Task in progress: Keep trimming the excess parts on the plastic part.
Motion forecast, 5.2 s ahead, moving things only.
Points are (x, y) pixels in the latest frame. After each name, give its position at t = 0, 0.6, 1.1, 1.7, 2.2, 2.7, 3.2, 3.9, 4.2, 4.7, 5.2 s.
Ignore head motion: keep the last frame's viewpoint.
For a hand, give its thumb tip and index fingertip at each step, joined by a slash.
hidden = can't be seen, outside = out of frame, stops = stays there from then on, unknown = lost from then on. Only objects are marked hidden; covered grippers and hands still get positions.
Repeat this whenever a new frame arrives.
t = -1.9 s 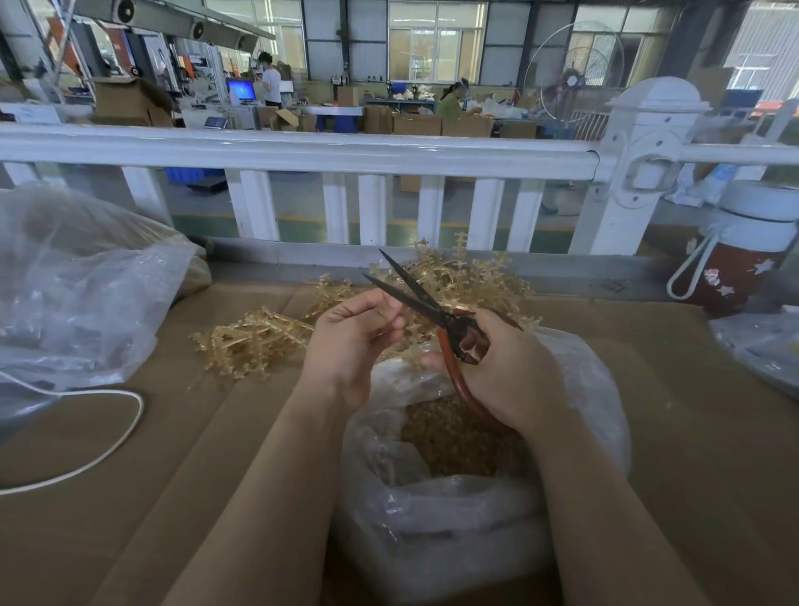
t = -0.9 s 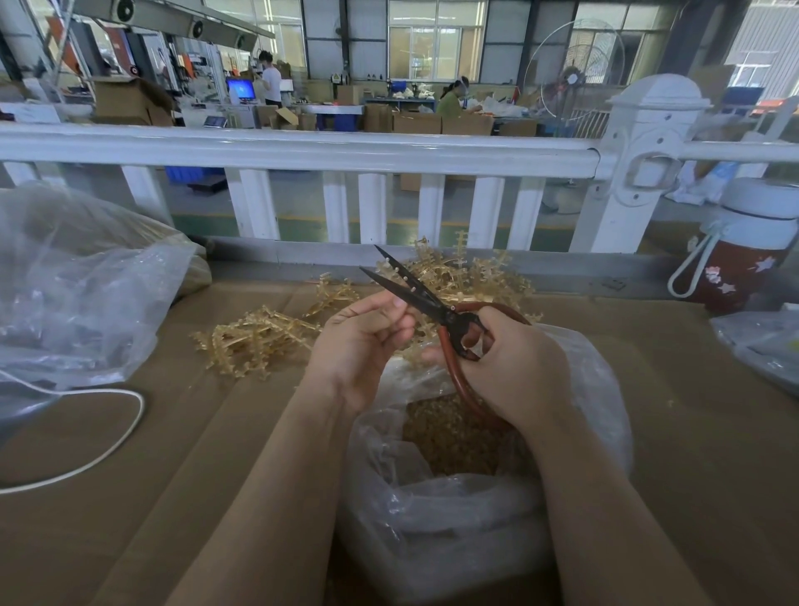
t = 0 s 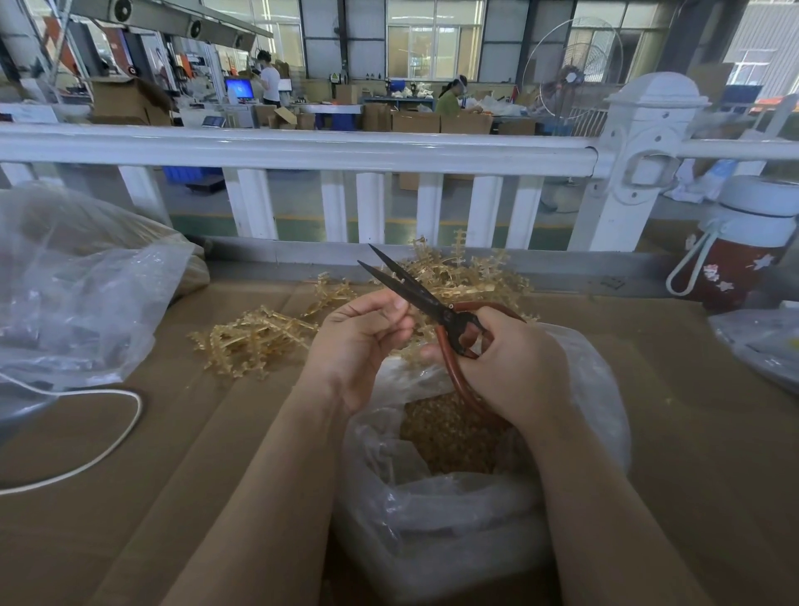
red-handled scissors: (449, 320) (453, 323) (452, 324) (454, 323) (454, 323) (453, 323) (453, 324) (444, 328) (490, 301) (483, 304) (480, 304)
gold plastic branched part: (401, 304) (395, 300) (394, 301) (400, 305) (396, 303) (394, 302) (397, 309) (370, 307) (352, 299) (345, 345) (335, 321)
left hand: (407, 307)/(410, 299) (395, 298)/(401, 294) (393, 300)/(402, 300) (403, 309)/(413, 305) (388, 297)/(408, 297) (387, 296)/(407, 296) (393, 304)/(414, 300) (362, 290)/(378, 288) (348, 306)/(355, 291) (364, 299)/(359, 289) (332, 290)/(323, 284)
right hand: (422, 342)/(456, 340) (425, 345)/(458, 342) (427, 348)/(456, 341) (424, 347)/(464, 348) (424, 347)/(462, 344) (423, 350)/(473, 357) (422, 349)/(461, 345) (419, 351)/(456, 351) (460, 318)/(474, 325) (455, 321)/(469, 325) (450, 325)/(471, 337)

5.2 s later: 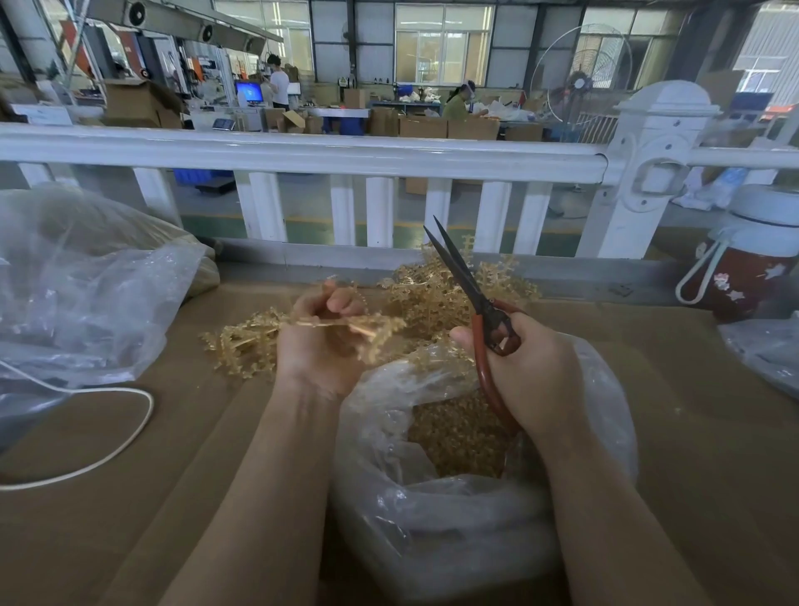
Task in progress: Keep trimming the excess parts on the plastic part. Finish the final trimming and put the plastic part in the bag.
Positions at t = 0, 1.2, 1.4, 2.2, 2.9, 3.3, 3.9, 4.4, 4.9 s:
red-handled scissors: (488, 311) (480, 314) (479, 315) (504, 300) (536, 288) (512, 295) (496, 299) (493, 300) (468, 330)
gold plastic branched part: (343, 325) (298, 327) (298, 327) hidden hidden hidden hidden hidden hidden
gold plastic branched part: (437, 357) (437, 357) (437, 360) (435, 328) (445, 319) (445, 319) (437, 330) (432, 327) (400, 319)
left hand: (341, 294)/(333, 288) (396, 333)/(422, 336) (437, 369)/(425, 357) (409, 283)/(428, 295) (429, 312)/(436, 332) (434, 315)/(439, 336) (453, 337)/(449, 340) (458, 333)/(451, 335) (421, 320)/(422, 321)
right hand: (458, 332)/(479, 343) (450, 334)/(479, 347) (452, 334)/(479, 347) (475, 308)/(475, 342) (501, 306)/(476, 319) (470, 329)/(470, 327) (455, 332)/(457, 329) (451, 327)/(462, 329) (437, 361)/(465, 344)

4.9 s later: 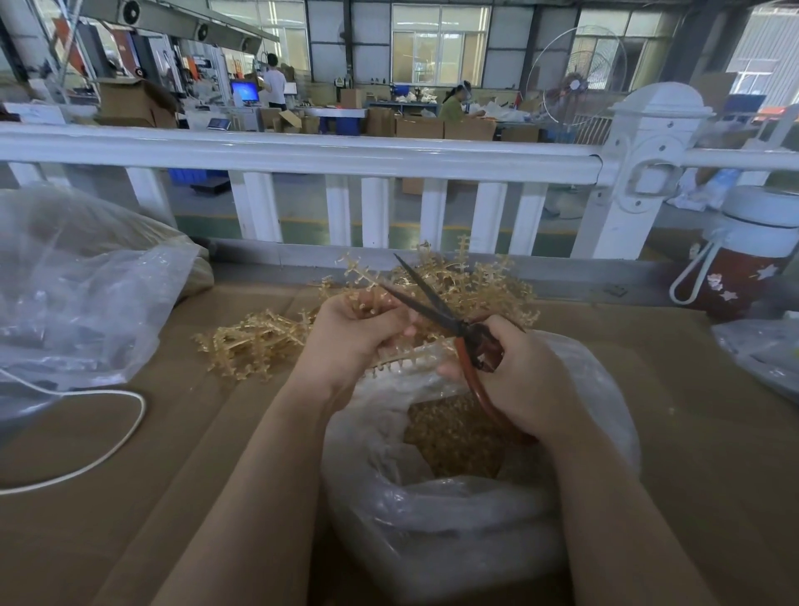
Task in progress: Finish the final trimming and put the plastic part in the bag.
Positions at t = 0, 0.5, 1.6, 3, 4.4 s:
left hand: (416, 321)/(417, 321) (420, 315)/(421, 314) (413, 321)/(417, 319) (408, 319)/(417, 322) (400, 304)/(410, 310)

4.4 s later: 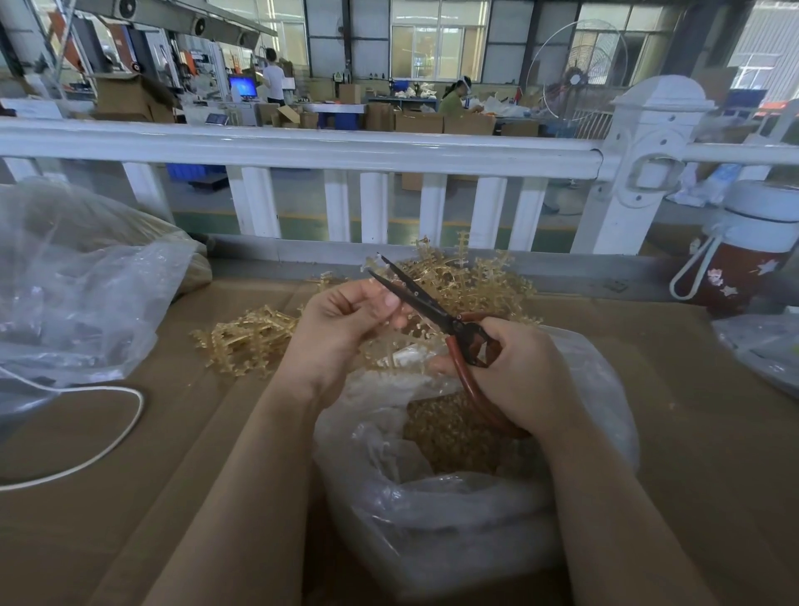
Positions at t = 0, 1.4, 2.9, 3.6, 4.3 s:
gold plastic branched part: (395, 326) (400, 345) (401, 349) stops
left hand: (400, 299)/(410, 305) (417, 318)/(421, 313) (404, 312)/(411, 307) (407, 308)/(414, 316) (408, 317)/(415, 323)

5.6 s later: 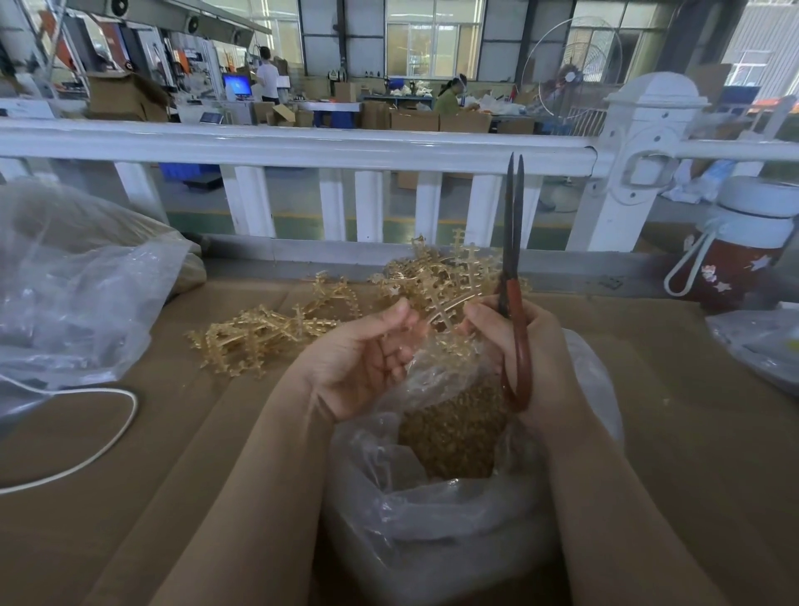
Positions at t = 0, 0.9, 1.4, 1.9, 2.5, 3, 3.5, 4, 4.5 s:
red-handled scissors: (511, 284) (508, 282) (487, 290) (467, 309) (452, 326) stops
gold plastic branched part: (447, 307) (443, 307) (423, 304) (376, 280) (359, 279) (353, 277) (351, 278) (359, 287) (359, 285)
left hand: (416, 309)/(418, 321) (445, 330)/(448, 334) (432, 317)/(433, 321) (405, 311)/(402, 296) (398, 306)/(391, 294) (397, 305)/(389, 286) (395, 306)/(386, 295) (401, 313)/(397, 308) (398, 303)/(390, 301)
right hand: (465, 305)/(463, 319) (464, 303)/(464, 313) (448, 307)/(451, 314) (433, 331)/(449, 325) (423, 351)/(451, 334) (423, 351)/(442, 326) (423, 349)/(442, 331) (422, 346)/(447, 332) (419, 347)/(448, 336)

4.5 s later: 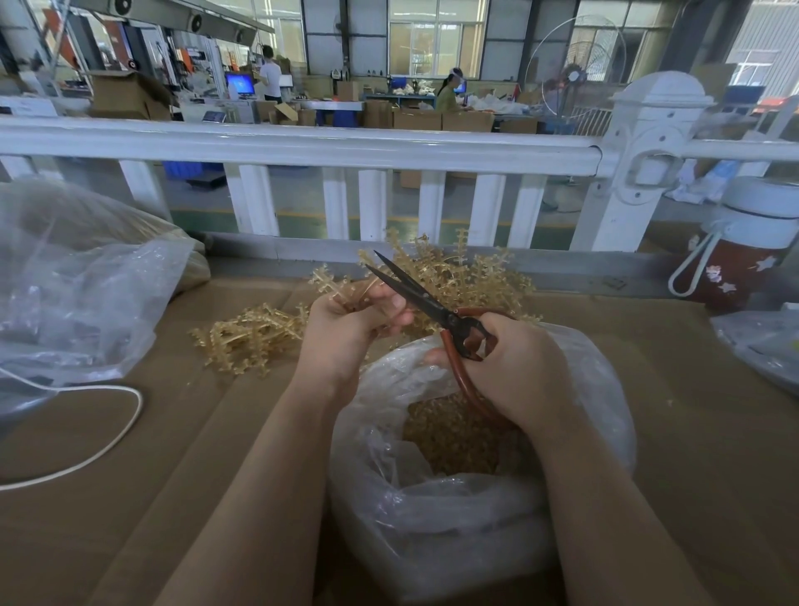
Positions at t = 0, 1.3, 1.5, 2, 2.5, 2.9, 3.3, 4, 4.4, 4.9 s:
red-handled scissors: (456, 324) (458, 320) (457, 320) (454, 320) (454, 320) (454, 320) (451, 325) (473, 304) (466, 310) (457, 318)
gold plastic branched part: (363, 285) (371, 289) (371, 289) (369, 283) (369, 281) (368, 282) (355, 281) (414, 307) (394, 299) (393, 300)
left hand: (403, 303)/(395, 300) (406, 295)/(406, 295) (404, 296)/(403, 293) (401, 297)/(407, 287) (400, 294)/(403, 289) (401, 295)/(401, 293) (384, 283)/(384, 282) (435, 311)/(432, 304) (408, 297)/(408, 288) (410, 301)/(404, 299)
right hand: (423, 347)/(452, 336) (428, 350)/(460, 336) (427, 350)/(460, 335) (429, 345)/(459, 334) (428, 342)/(460, 342) (430, 345)/(462, 352) (421, 350)/(460, 359) (445, 327)/(452, 337) (434, 334)/(454, 329) (425, 346)/(462, 335)

